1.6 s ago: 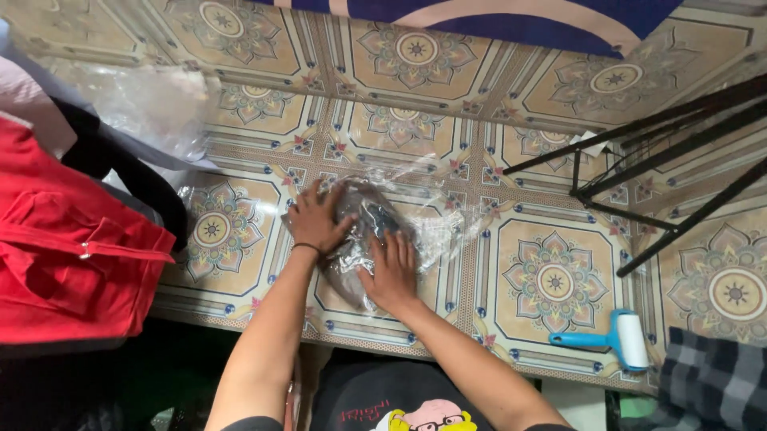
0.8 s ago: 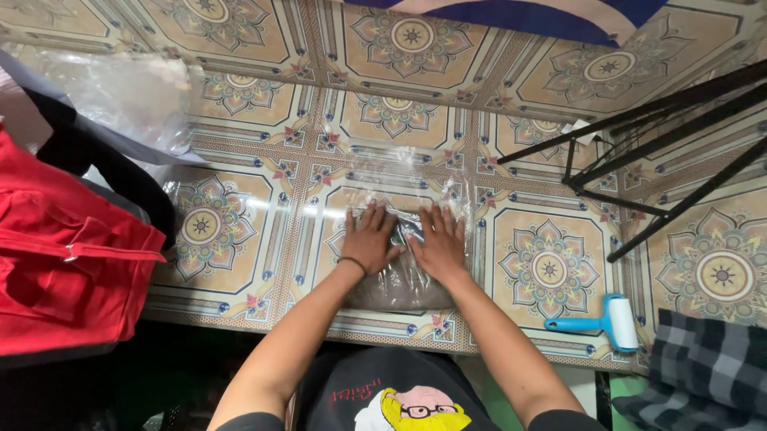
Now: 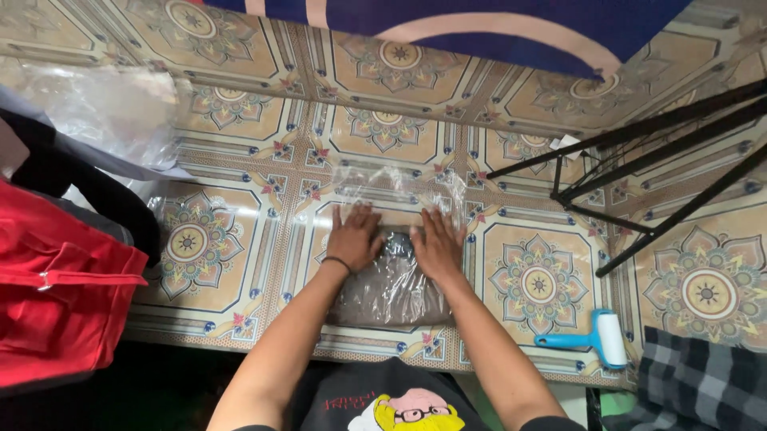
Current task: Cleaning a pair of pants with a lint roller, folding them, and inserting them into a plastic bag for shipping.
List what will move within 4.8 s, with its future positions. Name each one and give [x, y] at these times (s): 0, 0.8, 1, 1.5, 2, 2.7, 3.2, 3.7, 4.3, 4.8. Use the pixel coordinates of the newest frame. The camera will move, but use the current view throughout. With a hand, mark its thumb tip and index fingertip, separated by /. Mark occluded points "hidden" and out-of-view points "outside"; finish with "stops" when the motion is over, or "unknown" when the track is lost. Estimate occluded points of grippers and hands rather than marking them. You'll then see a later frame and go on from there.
folded brown pants in clear plastic bag: [392, 275] [393, 275] [394, 277] [400, 277] [393, 274] [391, 275] [392, 257] [386, 155] [384, 210] [383, 205]
left hand: [384, 241]/[381, 218] [374, 227]/[369, 209] [382, 226]/[382, 208] [396, 224]/[383, 199] [344, 213]/[337, 201] [330, 207]/[326, 211] [330, 192]/[334, 193] [310, 178]/[311, 178] [325, 226]/[322, 226] [316, 211]/[315, 216]
right hand: [410, 227]/[420, 212] [434, 214]/[445, 206] [420, 223]/[432, 200] [403, 223]/[414, 205] [435, 227]/[441, 214] [468, 204]/[465, 207] [477, 191]/[473, 193] [490, 183]/[491, 184] [458, 232]/[457, 231] [464, 222]/[455, 222]

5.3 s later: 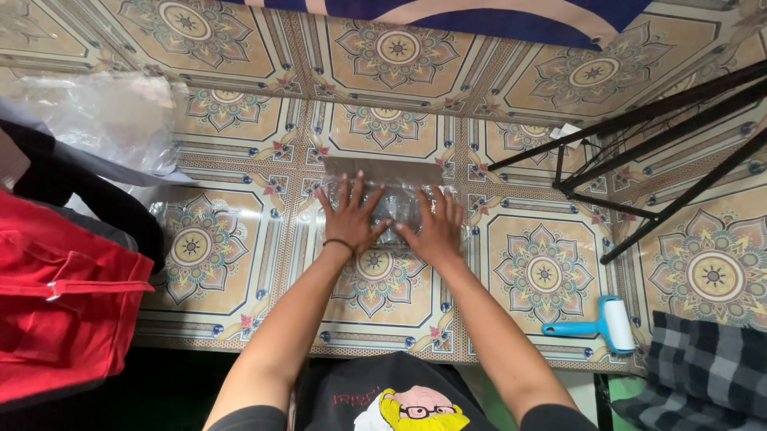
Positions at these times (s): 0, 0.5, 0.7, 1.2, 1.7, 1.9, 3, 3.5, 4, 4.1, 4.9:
left hand: [390, 220]/[383, 188] [388, 208]/[377, 178] [388, 208]/[377, 180] [390, 208]/[378, 182] [389, 210]/[379, 181] [391, 210]/[379, 180] [386, 204]/[378, 182] [378, 200]/[369, 170] [374, 224]/[373, 193] [374, 224]/[374, 199] [386, 214]/[372, 184]
right hand: [398, 228]/[417, 191] [386, 213]/[401, 177] [388, 212]/[400, 178] [395, 201]/[402, 177] [389, 199]/[397, 172] [391, 202]/[399, 180] [384, 194]/[393, 160] [388, 204]/[402, 183] [389, 211]/[397, 184] [391, 203]/[402, 179] [390, 204]/[398, 180]

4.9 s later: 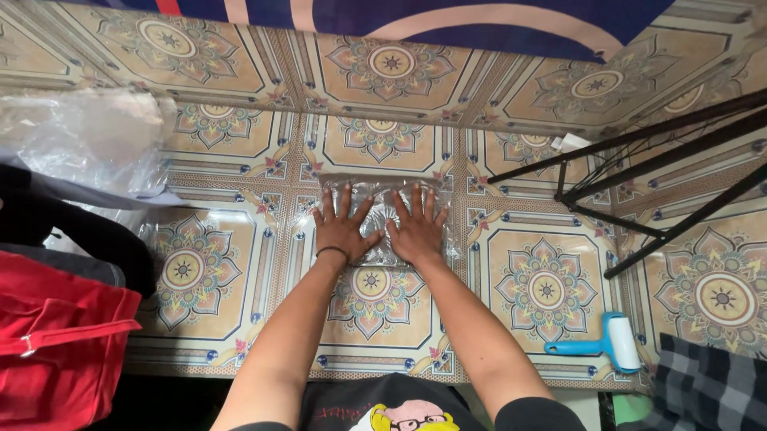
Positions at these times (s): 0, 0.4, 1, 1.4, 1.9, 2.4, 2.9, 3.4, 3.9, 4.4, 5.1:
folded brown pants in clear plastic bag: [383, 221] [383, 221] [385, 218] [393, 177] [394, 225] stops
left hand: [383, 233]/[369, 201] [385, 233]/[370, 200] [340, 213]/[320, 189] [337, 185]/[335, 165] [323, 252]/[335, 241] [394, 223]/[388, 197] [393, 225]/[387, 197] [391, 222]/[385, 194] [393, 223]/[386, 195] [394, 222]/[380, 192] [389, 221]/[377, 189]
right hand: [387, 222]/[395, 195] [388, 220]/[395, 194] [431, 213]/[458, 182] [445, 188]/[459, 161] [465, 255]/[457, 250] [397, 228]/[410, 198] [397, 225]/[409, 198] [395, 223]/[408, 196] [429, 213]/[450, 198] [392, 220]/[405, 199] [396, 217]/[404, 195]

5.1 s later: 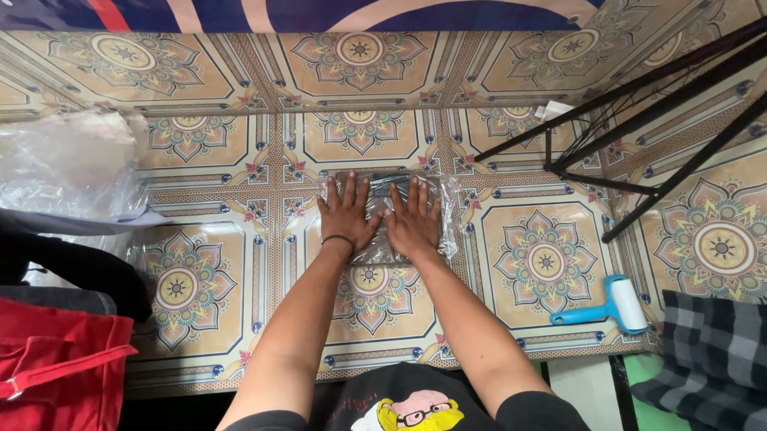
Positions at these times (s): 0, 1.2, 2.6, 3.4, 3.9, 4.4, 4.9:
folded brown pants in clear plastic bag: [382, 219] [384, 217] [391, 265] [337, 278] [264, 403] outside outside
left hand: [381, 214]/[365, 183] [373, 207]/[369, 179] [366, 275]/[356, 277] [311, 310]/[301, 294] outside outside outside
right hand: [387, 209]/[393, 186] [392, 227]/[403, 194] [411, 286]/[429, 268] [383, 285]/[382, 262] [316, 353]/[300, 341] outside outside

